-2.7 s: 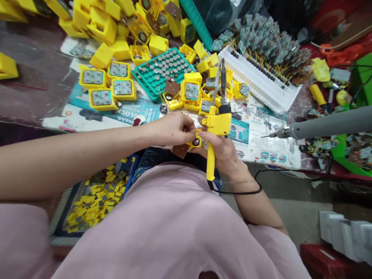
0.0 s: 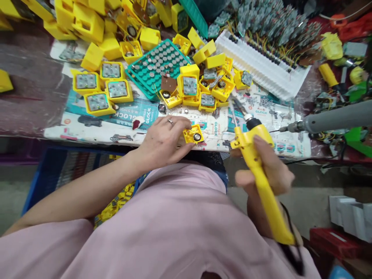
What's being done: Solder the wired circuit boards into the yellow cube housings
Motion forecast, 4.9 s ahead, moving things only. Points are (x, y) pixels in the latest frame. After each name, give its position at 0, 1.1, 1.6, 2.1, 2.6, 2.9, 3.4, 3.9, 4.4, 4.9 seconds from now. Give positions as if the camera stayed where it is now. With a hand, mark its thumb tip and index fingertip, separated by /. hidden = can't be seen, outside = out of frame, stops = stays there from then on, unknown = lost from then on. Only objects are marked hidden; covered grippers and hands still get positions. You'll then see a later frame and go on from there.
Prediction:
yellow soldering gun: (253, 153) (221, 130) (241, 126) (242, 121) (234, 123) (234, 130) (240, 130) (228, 132) (232, 131) (231, 130)
yellow cube housing with wired circuit board: (194, 135) (197, 137) (195, 125) (198, 122) (206, 132) (207, 138) (201, 134) (202, 134) (204, 132) (204, 132)
left hand: (191, 141)/(191, 129) (195, 147)/(197, 141) (191, 133)/(190, 108) (189, 118)/(203, 120) (204, 130)/(204, 126) (209, 145)/(209, 135) (195, 143)/(204, 126) (197, 139)/(209, 126) (198, 142)/(206, 131) (200, 140)/(206, 127)
right hand: (229, 172)/(256, 140) (204, 136)/(205, 128) (215, 136)/(226, 124) (214, 129)/(229, 116) (214, 132)/(220, 117) (213, 137)/(219, 128) (220, 137)/(229, 127) (207, 139)/(217, 128) (210, 136)/(221, 126) (210, 135)/(221, 125)

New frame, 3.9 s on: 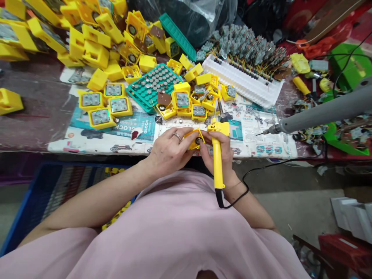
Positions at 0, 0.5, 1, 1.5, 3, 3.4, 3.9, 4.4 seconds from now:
yellow soldering gun: (218, 137) (221, 136) (220, 135) (220, 135) (231, 124) (224, 129) (216, 132) (217, 133)
yellow cube housing with wired circuit board: (195, 140) (197, 138) (196, 138) (196, 137) (190, 125) (200, 133) (199, 136) (197, 136)
left hand: (191, 146)/(200, 133) (193, 148)/(199, 138) (194, 146)/(199, 134) (198, 148)/(198, 133) (182, 116)/(193, 121) (200, 139)/(201, 133) (199, 144)/(200, 134) (197, 142)/(199, 132)
right hand: (200, 145)/(208, 134) (202, 142)/(211, 132) (203, 141)/(210, 131) (202, 140)/(209, 131) (205, 129)/(213, 118) (202, 135)/(206, 119) (199, 142)/(200, 130) (201, 140)/(200, 128)

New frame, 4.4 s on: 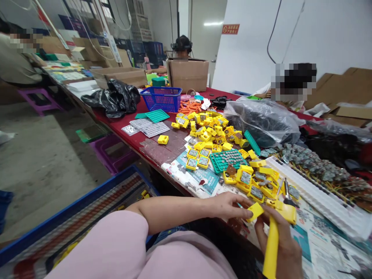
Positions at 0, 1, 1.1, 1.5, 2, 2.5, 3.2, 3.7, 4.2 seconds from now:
left hand: (255, 217)/(255, 210) (251, 220)/(268, 202) (251, 219)/(270, 204) (250, 218)/(267, 205) (248, 219)/(261, 203) (248, 220)/(266, 210) (251, 222)/(263, 207) (251, 221)/(263, 204) (253, 216)/(255, 203)
right hand: (259, 219)/(262, 207) (261, 215)/(271, 209) (260, 214)/(271, 208) (260, 216)/(266, 206) (260, 216)/(267, 205) (256, 215)/(262, 204) (260, 216)/(268, 208) (261, 216)/(266, 207) (266, 220)/(270, 209)

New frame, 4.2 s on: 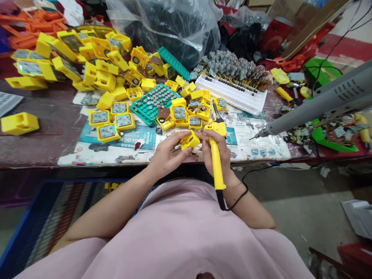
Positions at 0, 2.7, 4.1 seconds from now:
yellow soldering gun: (215, 139) outside (343, 191)
yellow cube housing with wired circuit board: (190, 141) (221, 142) (265, 165)
yellow utility knife: (284, 94) outside (320, 181)
left hand: (193, 148)/(193, 134) (220, 134)/(230, 141) (263, 154)/(275, 164)
right hand: (204, 143)/(204, 133) outside (337, 174)/(343, 163)

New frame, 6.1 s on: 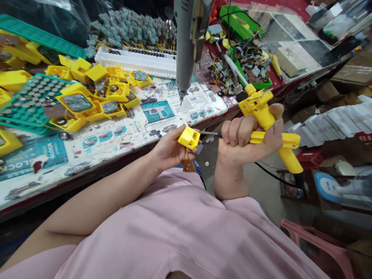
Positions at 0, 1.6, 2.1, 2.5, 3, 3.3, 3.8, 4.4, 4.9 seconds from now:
yellow soldering gun: (263, 115) (221, 89) (228, 93) (236, 99) (250, 109) (216, 127) (160, 141) (154, 140) (153, 139)
yellow cube housing with wired circuit board: (189, 139) (144, 131) (142, 131) (141, 129) (127, 129) (129, 130) stops
yellow utility knife: hidden (195, 77) (174, 85) (158, 92) (140, 99) stops
left hand: (185, 126)/(199, 132) (146, 140)/(144, 128) (143, 137)/(139, 127) (139, 137)/(135, 127) (133, 136)/(120, 124) (132, 139)/(120, 126) (134, 139)/(121, 126) (134, 141)/(124, 128) (134, 139)/(124, 129)
right hand: (275, 120)/(266, 103) (228, 80)/(222, 68) unknown

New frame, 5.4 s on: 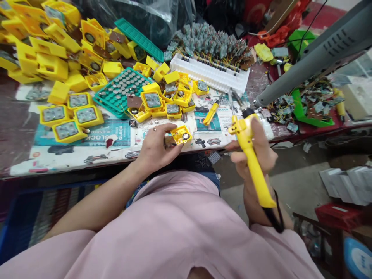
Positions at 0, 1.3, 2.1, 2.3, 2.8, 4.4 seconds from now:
yellow soldering gun: hidden (230, 116) (208, 132) (206, 138) (205, 150) (175, 145)
yellow cube housing with wired circuit board: (182, 136) (168, 140) (163, 136) (163, 137) (165, 141) hidden
yellow utility knife: (211, 114) (205, 127) (197, 150) (194, 160) (199, 165) hidden
left hand: (179, 143)/(175, 127) (158, 136)/(175, 135) (161, 130)/(163, 130) (159, 131)/(163, 130) (159, 128)/(172, 138) unknown

